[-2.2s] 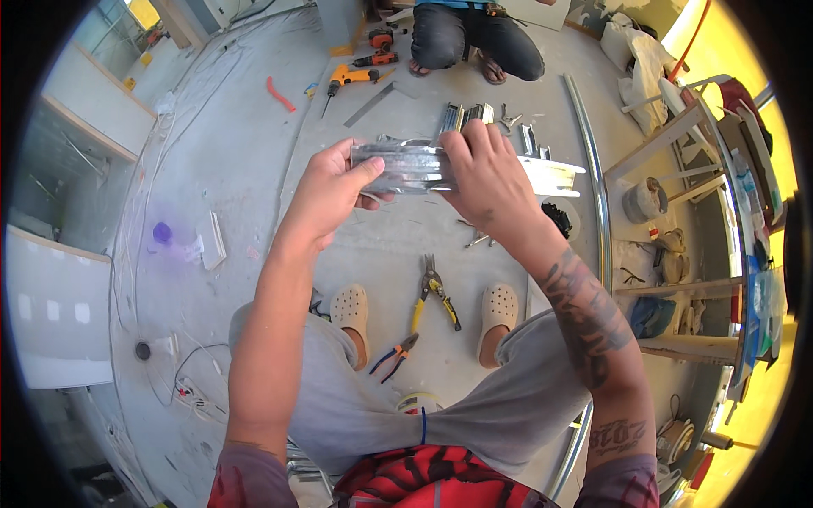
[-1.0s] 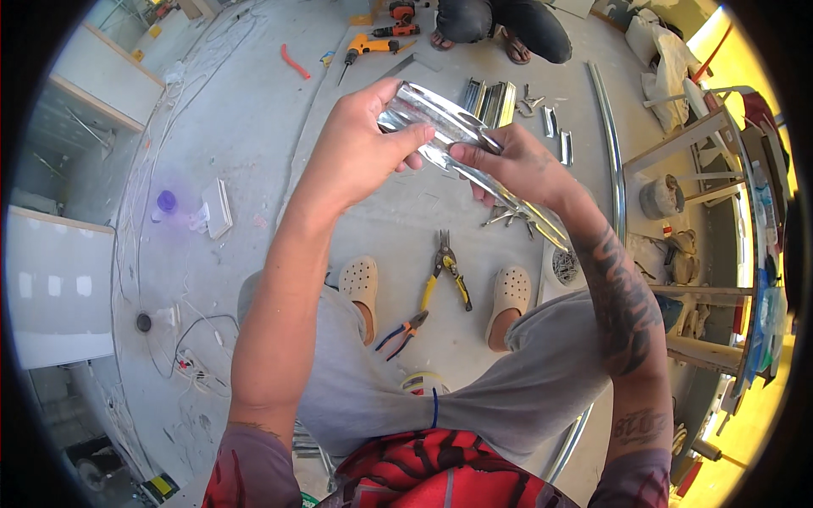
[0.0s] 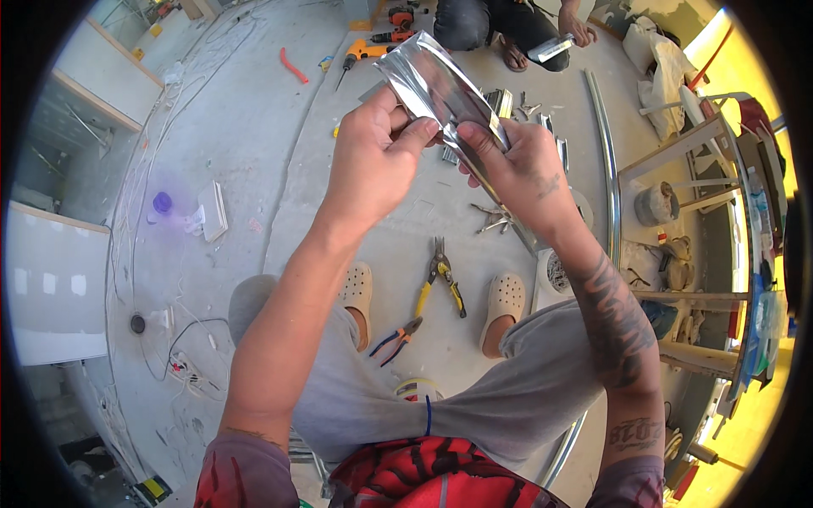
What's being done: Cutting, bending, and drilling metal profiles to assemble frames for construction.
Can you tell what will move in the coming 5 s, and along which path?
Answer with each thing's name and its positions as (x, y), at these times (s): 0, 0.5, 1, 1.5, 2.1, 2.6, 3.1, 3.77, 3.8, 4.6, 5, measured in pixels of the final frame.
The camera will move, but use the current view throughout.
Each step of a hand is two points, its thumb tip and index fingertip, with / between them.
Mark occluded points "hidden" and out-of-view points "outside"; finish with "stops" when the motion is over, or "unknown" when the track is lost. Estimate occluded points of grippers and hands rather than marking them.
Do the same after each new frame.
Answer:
silver metal channel profile: (464, 127) (468, 149) (470, 166) (480, 158) (488, 117) (514, 168) (483, 194) (339, 130) (349, 134) (355, 220) (357, 217)
claw hammer with wooden handle: hidden hidden hidden hidden hidden hidden hidden (256, 276) (256, 276) (298, 275) (319, 227)
left hand: (430, 118)/(436, 89) (426, 99)/(408, 86) (441, 116)/(418, 88) (422, 100)/(398, 72) (469, 189)/(439, 95) (464, 186)/(486, 112) (472, 218)/(468, 155) (247, 170)/(223, 123) (238, 182)/(218, 148) (302, 285)/(295, 286) (318, 242)/(310, 230)
right hand: (459, 124)/(469, 154) (454, 140)/(463, 169) (454, 133)/(463, 170) (497, 190)/(445, 138) (524, 147)/(510, 67) (519, 148)/(517, 123) (481, 192)/(491, 147) (347, 161)/(351, 111) (351, 169)/(357, 124) (358, 233)/(363, 206) (351, 231)/(357, 204)

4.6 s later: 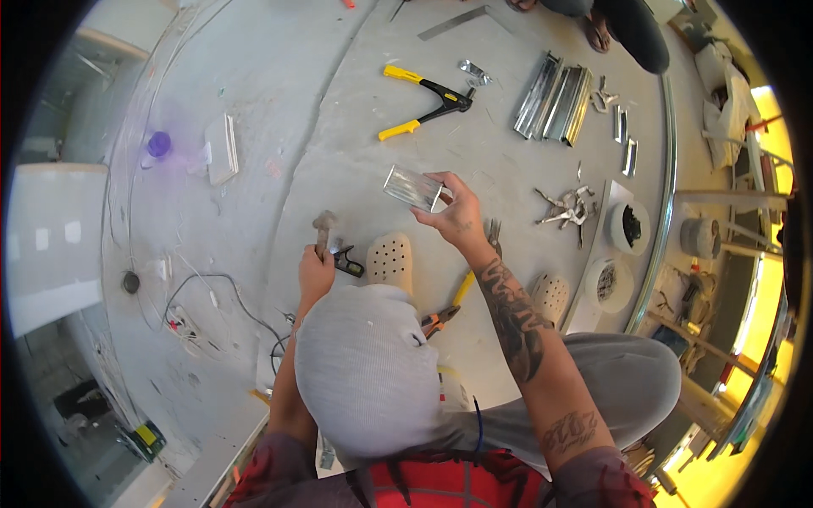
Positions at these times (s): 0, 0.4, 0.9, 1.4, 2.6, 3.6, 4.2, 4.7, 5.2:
silver metal channel profile: (414, 189) (417, 186) (414, 184) (415, 187) (419, 196) (427, 222) (435, 194) (414, 225) (408, 229)
claw hammer with wooden handle: (324, 231) (372, 197) (387, 201) (402, 172) (322, 221) hidden (333, 270) stops
red corded drill: hidden hidden hidden hidden hidden hidden (336, 339) (312, 323) (281, 301)
left hand: (329, 247)/(320, 246) (371, 221)/(360, 201) (390, 222)/(373, 209) (399, 198)/(376, 190) (329, 248)/(317, 231) (397, 197)/(389, 151) (339, 364)/(331, 355) (348, 359)/(329, 347) (312, 329)/(294, 308)
right hand: (415, 205)/(426, 173) (407, 202)/(420, 169) (405, 203)/(418, 172) (403, 203)/(420, 174) (417, 216)/(428, 188) (449, 232)/(439, 217) (427, 218)/(431, 211) (420, 229)/(420, 224) (419, 230)/(414, 214)

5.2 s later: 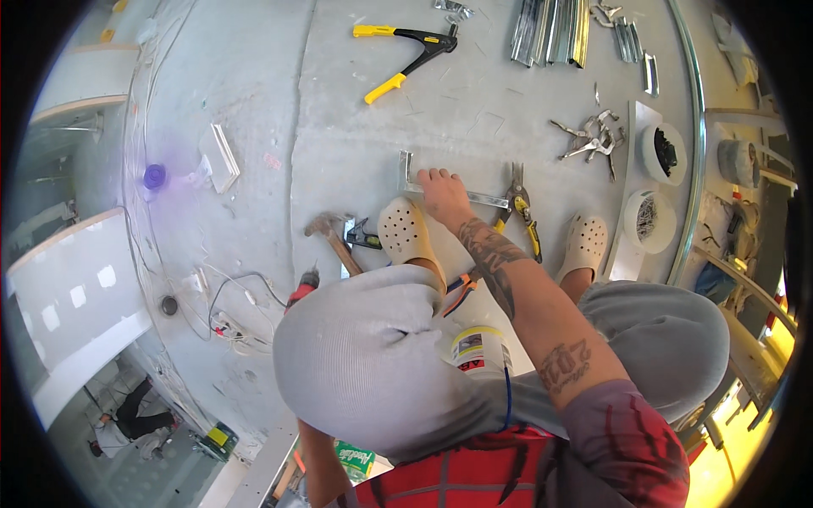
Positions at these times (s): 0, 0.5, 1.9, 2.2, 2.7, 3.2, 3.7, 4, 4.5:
red corded drill: (302, 292) (340, 218) (351, 195) (355, 183) (364, 171) stops
left hand: (337, 313)/(318, 296) (333, 262)/(337, 233) (350, 220)/(341, 190) (355, 206)/(345, 183) (371, 187)/(356, 172) stops
right hand: (431, 188)/(423, 173) (430, 180)/(404, 150) stops

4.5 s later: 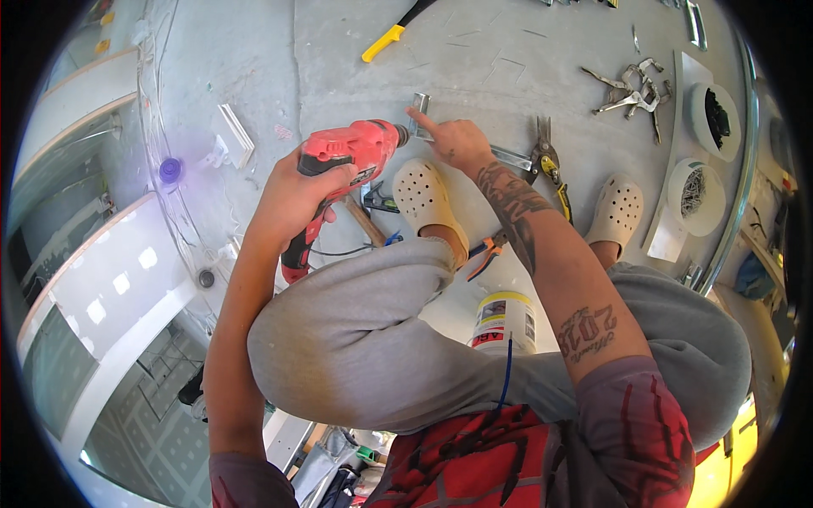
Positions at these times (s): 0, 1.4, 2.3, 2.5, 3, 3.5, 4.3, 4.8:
silver metal channel profile: (426, 135) (425, 135) (423, 132) (426, 134) (424, 134) (451, 141) stops
red corded drill: (351, 151) (350, 154) (358, 148) (364, 150) (306, 192) (364, 244) (403, 279) hidden
left hand: (355, 167)/(346, 154) (358, 166)/(348, 155) (368, 168)/(356, 151) (373, 177)/(354, 144) (294, 255)/(317, 195) (396, 295)/(352, 276) (431, 301)/(393, 279) outside
right hand: (440, 136)/(409, 106) (428, 140)/(408, 105) (435, 134)/(408, 106) (431, 138)/(408, 106) (434, 140)/(408, 106) (605, 96)/(621, 77) (693, 158)/(693, 160) (652, 109)/(656, 93)

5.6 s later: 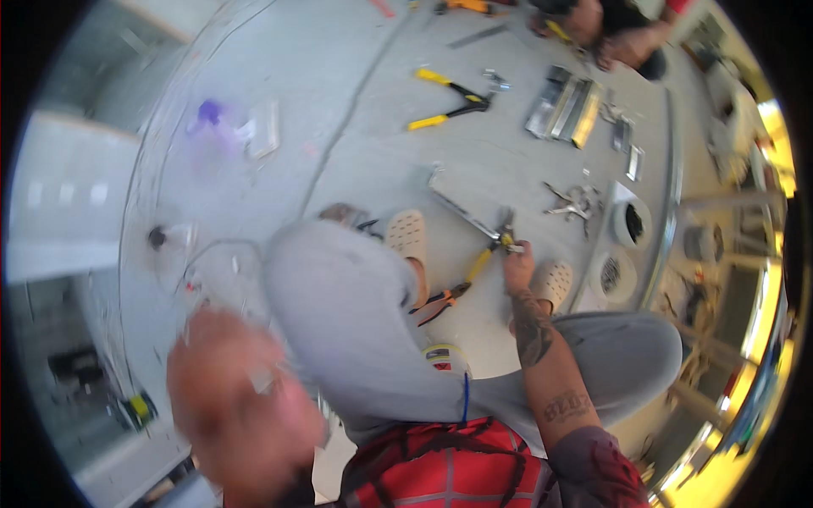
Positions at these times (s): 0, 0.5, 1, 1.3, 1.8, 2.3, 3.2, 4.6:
black rivet gun with yellow handles: (461, 102) (461, 102) (461, 102) (466, 97) (472, 91) outside (562, 270) (451, 227)
small silver rivet: (514, 249) hidden hidden hidden hidden (572, 129) (637, 192) (491, 105)
left hand: (272, 379)/(259, 390) (301, 303)/(297, 290) (366, 116)/(369, 109) (414, 132)/(412, 116) (422, 103)/(413, 95) (353, 90)/(320, 35) (437, 275)/(459, 255) (395, 273)/(427, 228)
right hand: (508, 247)/(507, 241) (532, 260)/(535, 250) (484, 218)/(482, 220) (473, 210)/(469, 213) (493, 188)/(493, 186) (574, 135)/(569, 120) (674, 184)/(663, 184) (387, 242)/(397, 201)

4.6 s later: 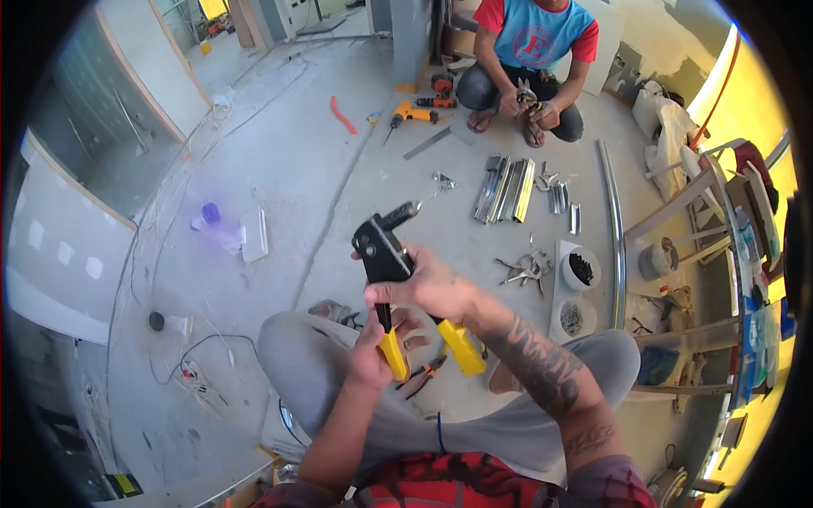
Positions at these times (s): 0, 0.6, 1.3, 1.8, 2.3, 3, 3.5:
silver metal channel profile: (418, 287) (418, 287) (418, 287) (418, 287) (439, 283) (477, 296) (480, 297)
black rivet gun with yellow handles: (391, 267) (363, 296) (391, 289) (377, 283) (379, 305) (448, 311) (440, 314)
yellow-handled tin snips: (466, 319) (466, 319) (469, 317) (460, 364) stops
left hand: (373, 325)/(393, 296) (373, 322)/(369, 303) (390, 322)/(393, 303) (384, 326)/(388, 295) (379, 329)/(379, 315) (452, 335)/(454, 339) (440, 341)/(432, 328)
right hand: (365, 296)/(369, 275) (416, 297)/(425, 273) (472, 306)/(466, 290) (470, 316)/(477, 301) (460, 295)/(460, 294) (481, 302)/(479, 287) (467, 296)/(460, 273)

